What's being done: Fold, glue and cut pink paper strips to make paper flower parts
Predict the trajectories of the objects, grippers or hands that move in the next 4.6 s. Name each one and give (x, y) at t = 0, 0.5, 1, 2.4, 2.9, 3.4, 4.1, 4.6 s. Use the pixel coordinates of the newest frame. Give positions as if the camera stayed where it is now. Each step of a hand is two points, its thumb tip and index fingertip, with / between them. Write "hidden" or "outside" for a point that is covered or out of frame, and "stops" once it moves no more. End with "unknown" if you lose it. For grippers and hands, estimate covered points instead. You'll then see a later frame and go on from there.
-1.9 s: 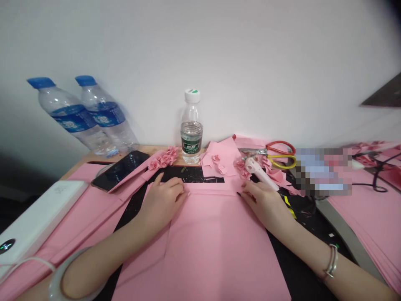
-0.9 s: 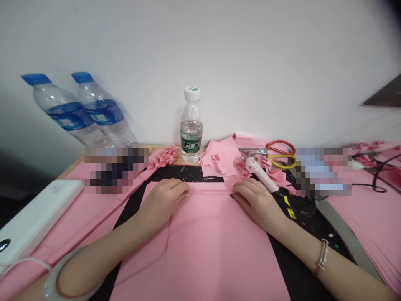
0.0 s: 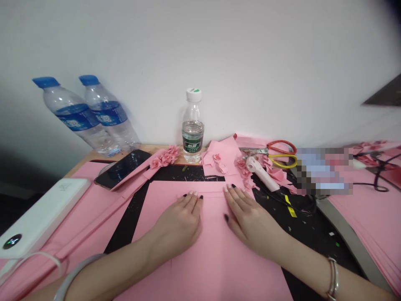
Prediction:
left hand: (197, 214)/(203, 200) (200, 215)/(208, 200) (176, 207)/(182, 212) unknown
right hand: (231, 213)/(224, 191) (220, 221)/(216, 195) (246, 200)/(242, 196) (250, 201)/(235, 193) (228, 219)/(224, 193) (217, 222)/(213, 195) (246, 194)/(246, 202) (242, 194)/(241, 199)

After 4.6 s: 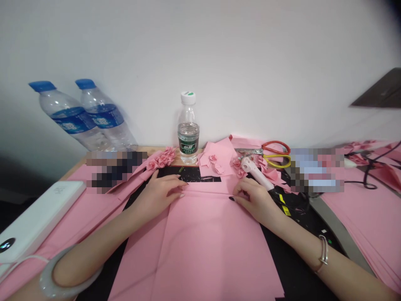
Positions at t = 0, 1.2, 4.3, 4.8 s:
left hand: (182, 190)/(186, 190) (197, 219)/(210, 199) (169, 208)/(177, 205) (180, 193)/(183, 198)
right hand: (237, 193)/(236, 198) (211, 223)/(211, 196) (245, 203)/(239, 203) (237, 193)/(238, 196)

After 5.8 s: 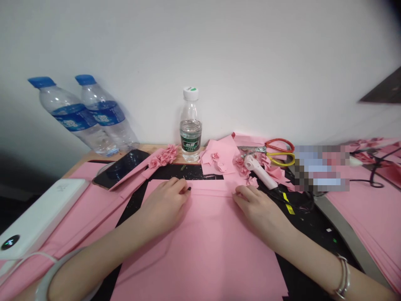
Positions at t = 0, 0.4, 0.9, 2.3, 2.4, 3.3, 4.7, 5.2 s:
left hand: (183, 199)/(185, 203) (204, 210)/(211, 194) (182, 201)/(183, 201) (182, 190)/(188, 197) unknown
right hand: (242, 201)/(236, 203) (213, 220)/(210, 195) (247, 205)/(237, 193) (244, 192)/(240, 201) (241, 199)/(238, 204) (250, 206)/(242, 192) (240, 209)/(234, 204) (225, 219)/(220, 196)

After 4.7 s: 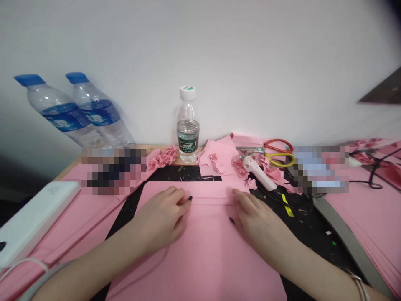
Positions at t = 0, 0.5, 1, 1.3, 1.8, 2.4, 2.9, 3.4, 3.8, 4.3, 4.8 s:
left hand: (182, 210)/(186, 214) (197, 215)/(203, 212) (182, 205)/(178, 217) (181, 199)/(178, 210) (178, 191)/(185, 198) (194, 206)/(195, 203) (193, 211)/(199, 201) (178, 196)/(179, 202) (180, 196)/(182, 198) (180, 223)/(187, 219) (192, 214)/(200, 211)
right hand: (239, 211)/(233, 206) (223, 222)/(217, 198) unknown

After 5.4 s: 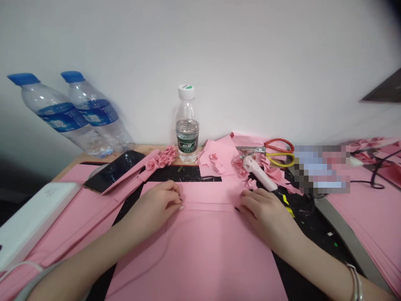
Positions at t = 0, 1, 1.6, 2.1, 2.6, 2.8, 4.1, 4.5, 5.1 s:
pink paper sheet: (210, 232) (210, 225) (211, 225) (211, 224) (211, 226) (211, 229) (211, 229) (211, 229) (211, 218)
left hand: (180, 202)/(177, 212) (182, 208)/(185, 217) (195, 212)/(201, 205) unknown
right hand: (243, 203)/(244, 212) (246, 211)/(236, 211) (234, 216)/(225, 198) (244, 199)/(242, 206) (248, 202)/(245, 205) (247, 208)/(245, 213) (240, 211)/(243, 210) (243, 212)/(244, 213) (242, 215)/(235, 215)

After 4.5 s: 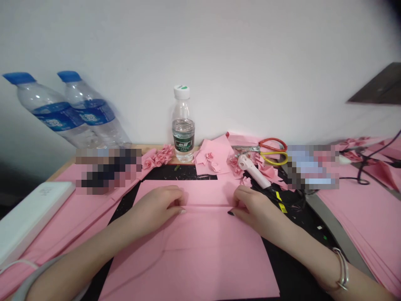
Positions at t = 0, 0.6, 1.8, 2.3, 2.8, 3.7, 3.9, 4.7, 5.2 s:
pink paper sheet: (206, 225) (207, 215) (208, 213) (208, 212) (208, 210) (208, 210) (209, 209) (211, 207) (212, 214)
left hand: (182, 205)/(178, 211) (177, 206)/(178, 214) (177, 204)/(168, 216) (179, 198)/(184, 200) (172, 217)/(176, 223) (190, 210)/(185, 222) (184, 209)/(175, 225) (184, 200)/(189, 204) (172, 217)/(185, 227)
right hand: (238, 208)/(238, 209) (236, 211)/(230, 212) (248, 206)/(244, 215) (243, 201)/(242, 206) (245, 215)/(240, 223) (227, 224)/(225, 201) (244, 219)/(238, 202) (242, 202)/(242, 207) (249, 213)/(245, 222)

